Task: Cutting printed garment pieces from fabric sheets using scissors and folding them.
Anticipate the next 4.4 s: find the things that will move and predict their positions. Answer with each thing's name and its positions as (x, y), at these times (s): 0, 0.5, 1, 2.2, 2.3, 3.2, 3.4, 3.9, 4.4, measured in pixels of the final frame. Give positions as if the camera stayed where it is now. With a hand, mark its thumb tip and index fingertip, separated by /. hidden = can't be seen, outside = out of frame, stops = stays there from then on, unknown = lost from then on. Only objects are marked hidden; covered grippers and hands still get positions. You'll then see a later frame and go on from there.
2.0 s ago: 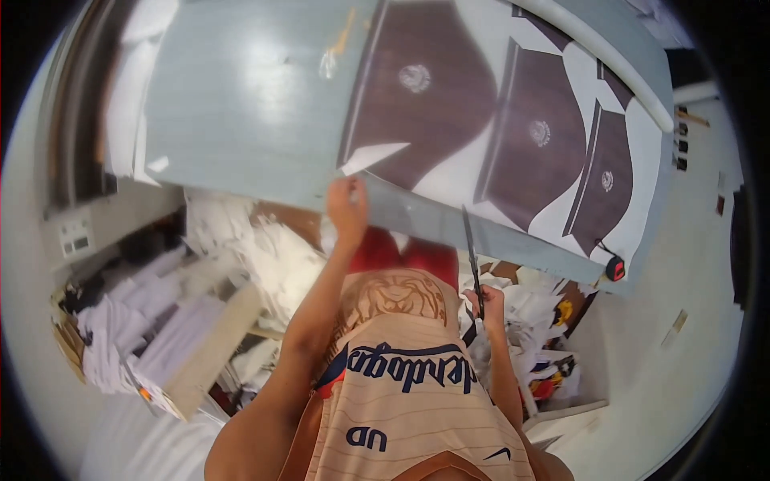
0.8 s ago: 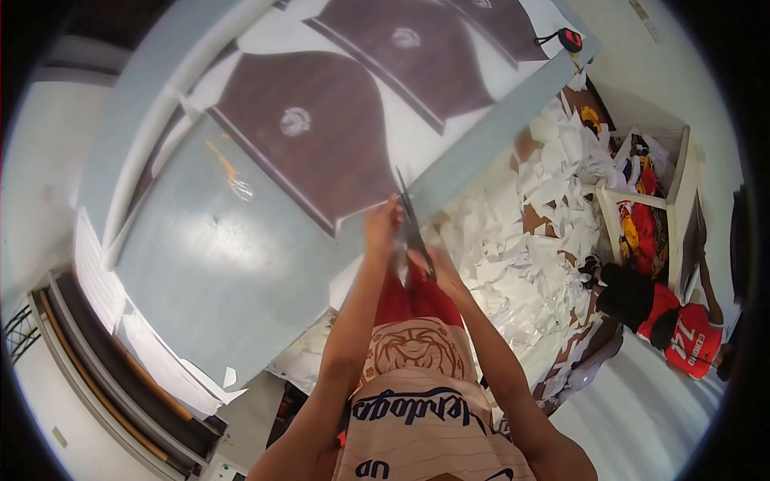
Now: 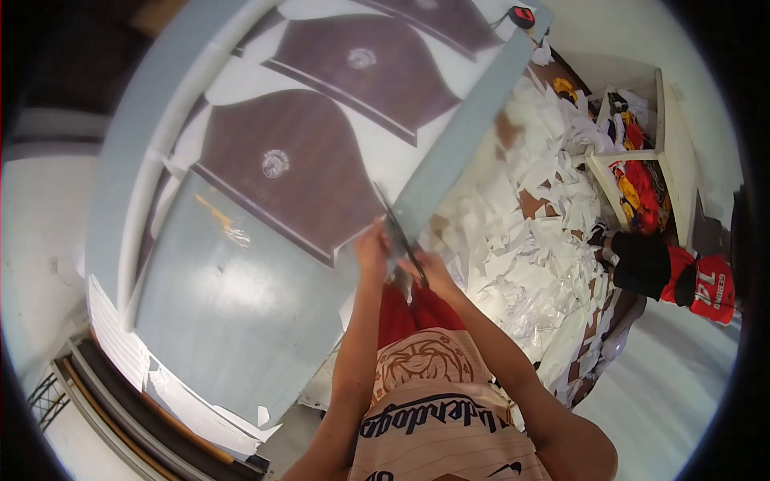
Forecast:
large black scissors: (402, 238) (387, 213) (381, 192) (366, 137) (368, 134) (357, 102) (350, 95) (340, 81) (309, 74)
brown printed sleeve piece with white back: (286, 168) (283, 164) (284, 160) (274, 161) stops
left hand: (376, 219)/(382, 227) (376, 218)/(380, 225) (374, 216)/(378, 232) (370, 218)/(376, 224) (369, 217)/(376, 223) (366, 212)/(372, 224) (366, 214)/(372, 225) (361, 214)/(367, 231) (360, 211)/(369, 225)
right hand: (400, 262)/(413, 272) (380, 233)/(389, 247) (376, 210)/(385, 227) (359, 150)/(380, 163) (363, 147)/(384, 158) (352, 113)/(379, 117) (349, 107)/(376, 110) (350, 90)/(374, 89) (321, 80)/(342, 79)

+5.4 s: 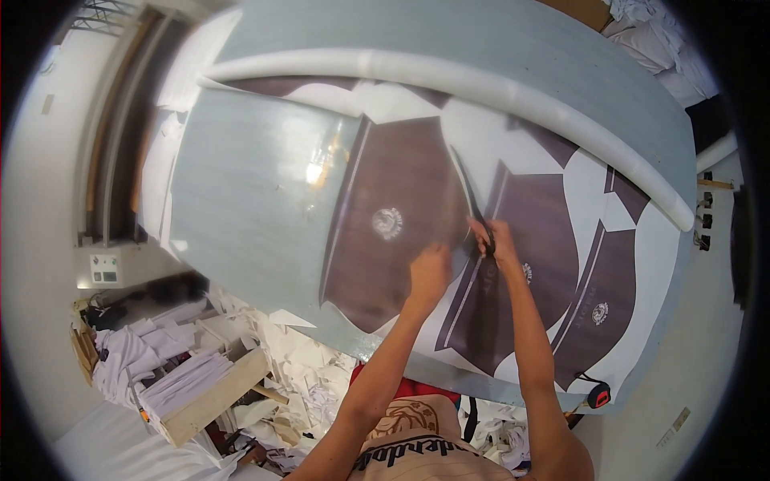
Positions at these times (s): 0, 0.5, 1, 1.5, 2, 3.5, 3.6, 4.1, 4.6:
large black scissors: (474, 207) (457, 178) (459, 168) (489, 137) (485, 127) (455, 110) (453, 109) (438, 115) (429, 131)
brown printed sleeve piece with white back: (391, 224) (390, 222) (390, 217) (391, 214) (389, 213) (385, 210) (384, 209) (386, 205) (390, 211)
left hand: (445, 257)/(445, 257) (448, 255)/(443, 255) (455, 244)/(448, 244) (465, 225)/(453, 224) (457, 149)/(447, 142) (458, 150)/(448, 147) (459, 151)/(450, 144) (459, 152)/(451, 147) (397, 144)/(391, 143)
right hand: (470, 220)/(479, 237) (450, 185)/(456, 204) (460, 177)/(465, 197) (493, 147)/(514, 160) (500, 135)/(518, 140) (478, 119)/(497, 114) (475, 119)/(494, 114) (452, 125)/(474, 122) (434, 140)/(457, 146)

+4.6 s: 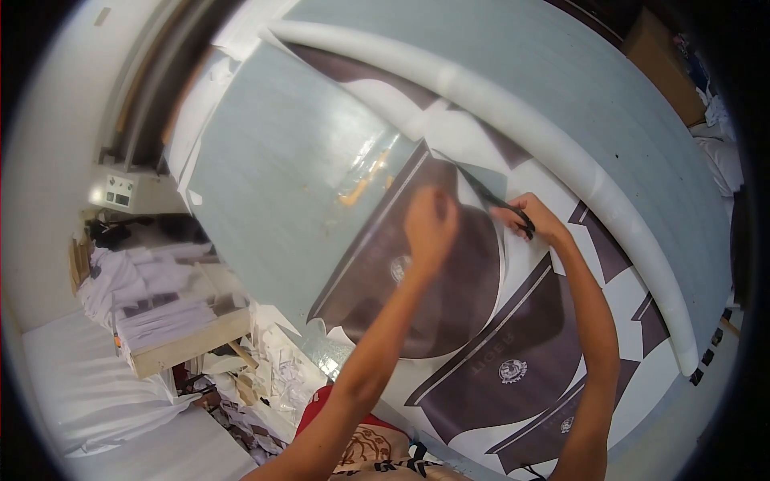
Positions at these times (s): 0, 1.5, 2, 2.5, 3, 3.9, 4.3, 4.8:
large black scissors: (491, 198) (488, 300) (386, 406) (308, 435) (356, 451) (379, 430) (383, 431) (401, 422)
brown printed sleeve piece with white back: (415, 274) (418, 270) (373, 225) (387, 241) stops
white sheet printed with brown sleeve panels: (514, 368) (514, 368) (514, 368) (514, 368) (514, 368) (510, 380) (506, 388) (510, 389)
small white pointed offcut: (274, 319) (274, 319) (274, 319) (282, 333) hidden hidden hidden hidden
left hand: (450, 201)/(444, 198) (379, 215)/(369, 216) (267, 233)/(270, 231) (265, 340)/(262, 327) (407, 391)/(405, 393) (400, 400)/(399, 390) (401, 403)/(397, 398) (402, 401)/(391, 401)
right hand: (493, 212)/(514, 228) (480, 329)/(483, 348) (374, 423)/(377, 437) (292, 443)/(298, 449) (343, 451)/(335, 453) (364, 431)/(361, 436) (369, 434)/(366, 437) (391, 422)/(386, 428)

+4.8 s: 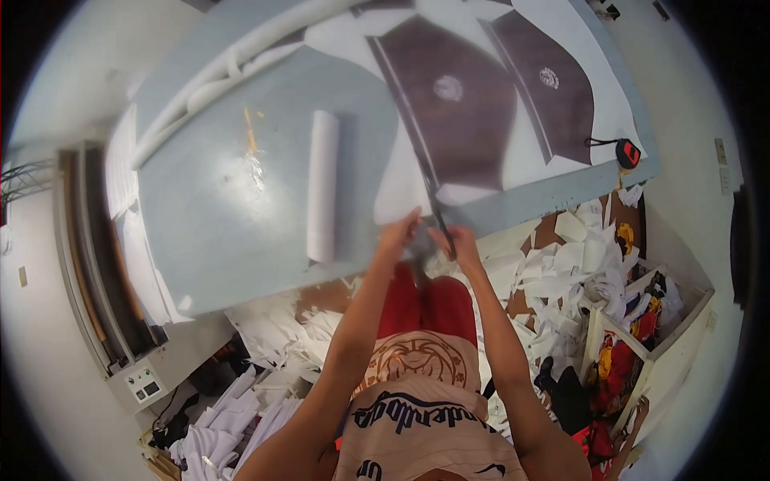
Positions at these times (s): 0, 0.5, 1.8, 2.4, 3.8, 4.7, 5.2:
large black scissors: (439, 219) (427, 178) (463, 205) (389, 128) (390, 114) (384, 80) (506, 240)
white sheet printed with brown sleeve panels: (451, 94) (451, 88) (456, 87) (435, 85) (436, 80) (447, 82) (444, 89)
large white triangular offcut: hidden (399, 182) (353, 221) stops
left hand: (418, 209)/(414, 221) (414, 206)/(417, 220) (410, 150)/(415, 160) (411, 187)/(411, 188) (416, 190)/(419, 188) (423, 187)/(424, 186) (435, 210)/(421, 211)
right hand: (432, 230)/(441, 243) (417, 188)/(432, 204) (447, 248)/(457, 267) (377, 136)/(397, 155) (373, 116)/(388, 129) (367, 85)/(389, 99) (491, 263)/(495, 286)

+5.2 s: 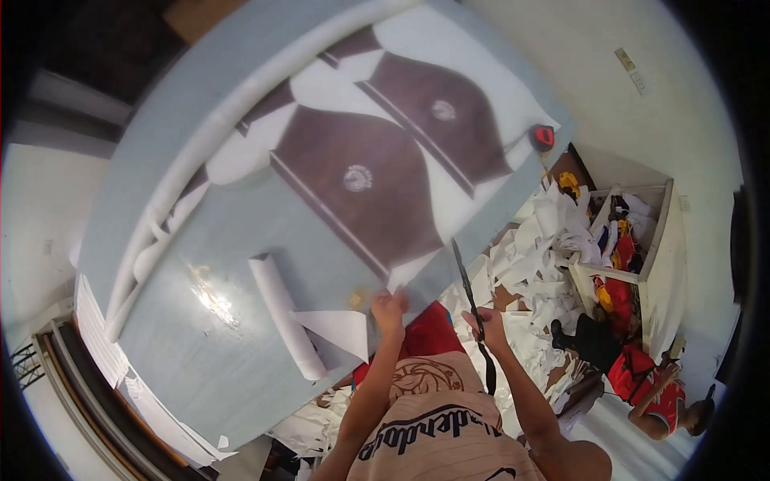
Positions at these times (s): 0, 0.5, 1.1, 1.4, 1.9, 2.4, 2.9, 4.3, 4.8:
large black scissors: (467, 289) (493, 281) (488, 240) (475, 235) (474, 236) (461, 237) (442, 241) (467, 201) (519, 208)
small white pointed offcut: hidden hidden (399, 271) (401, 266) (401, 270) (401, 270) (402, 273) (409, 287) hidden
left hand: (399, 287)/(388, 293) (429, 247)/(427, 250) (422, 257)/(423, 258) (428, 252)/(432, 251) (421, 259)/(428, 257) (421, 260)/(430, 260) (422, 261)/(429, 261) (416, 267)/(417, 257) (407, 218)/(408, 229)
right hand: (463, 312)/(474, 327) (498, 301)/(516, 306) (508, 249)/(519, 242) (494, 242)/(502, 236) (491, 244)/(498, 235) (480, 245)/(486, 234) (460, 247)/(467, 235) (490, 214)/(497, 204) (530, 232)/(545, 234)

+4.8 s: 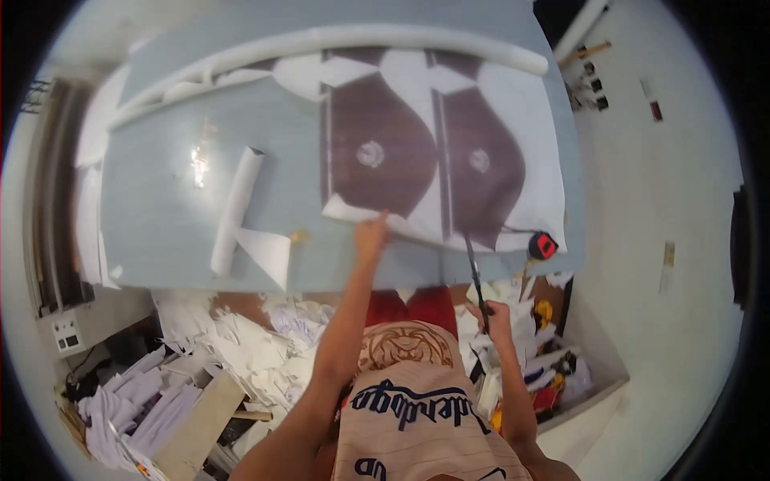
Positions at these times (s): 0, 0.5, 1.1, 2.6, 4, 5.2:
large black scissors: (476, 281) (412, 316) (386, 286) (420, 230) (451, 201) (464, 152)
left hand: (388, 213)/(382, 224) (389, 240)/(385, 249) (391, 251)/(383, 261) (388, 247)/(379, 256) (390, 244)/(381, 252) (389, 237)/(371, 247)
right hand: (469, 307)/(479, 319) (402, 333)/(403, 345) (370, 298)/(373, 312) (410, 236)/(404, 252) (441, 206)/(448, 223) (466, 164)/(476, 173)

